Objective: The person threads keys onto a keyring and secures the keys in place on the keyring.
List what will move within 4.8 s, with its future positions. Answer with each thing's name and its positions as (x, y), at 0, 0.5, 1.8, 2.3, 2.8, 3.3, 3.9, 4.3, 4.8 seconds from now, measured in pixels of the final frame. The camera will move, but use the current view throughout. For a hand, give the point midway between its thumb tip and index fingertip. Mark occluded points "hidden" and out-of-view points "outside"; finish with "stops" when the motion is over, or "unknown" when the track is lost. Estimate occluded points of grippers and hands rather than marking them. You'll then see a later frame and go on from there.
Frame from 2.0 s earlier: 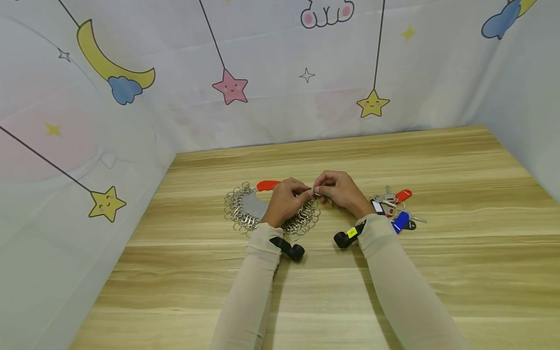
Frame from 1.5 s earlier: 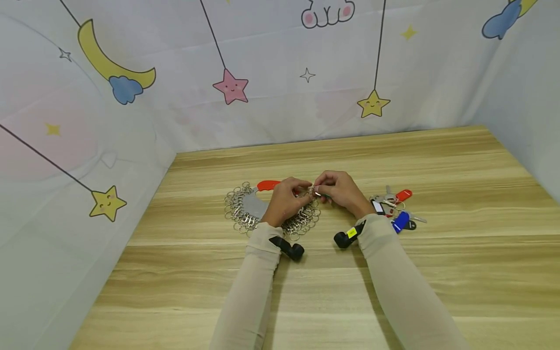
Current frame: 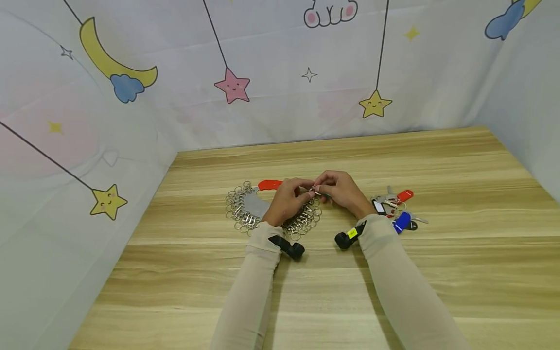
key with green tag: (324, 196) (325, 196) (327, 197) (327, 196) (327, 196) (327, 196) (327, 181) (333, 183) (319, 175)
left hand: (310, 188) (310, 189) (309, 190) (310, 189) (310, 190) (310, 190) (303, 184) (300, 189) (300, 183)
right hand: (310, 187) (310, 186) (310, 188) (310, 187) (310, 188) (310, 188) (311, 180) (316, 187) (311, 173)

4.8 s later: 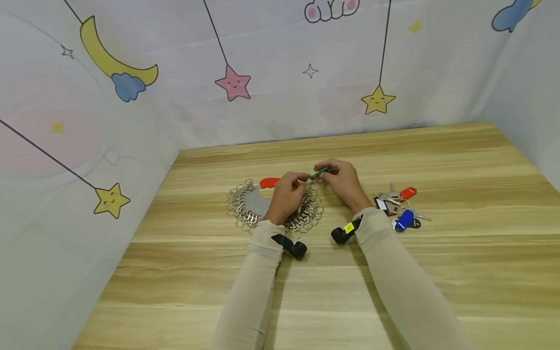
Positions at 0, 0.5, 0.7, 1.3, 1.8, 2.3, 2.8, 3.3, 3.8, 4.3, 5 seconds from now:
key with green tag: (320, 173) (313, 183) (314, 181) (323, 189) stops
key with black tag: (382, 204) (382, 204) (382, 204) (382, 204) (382, 204) (371, 196) (380, 161) (367, 168) (334, 196) stops
left hand: (302, 181) (305, 185) (305, 187) (307, 184) (309, 187) (312, 196) (313, 196) (312, 192) (311, 190) (309, 187) (308, 185)
right hand: (313, 171) (314, 185) (313, 192) (321, 181) (377, 189) (365, 183) (380, 153) (359, 160) (317, 189) stops

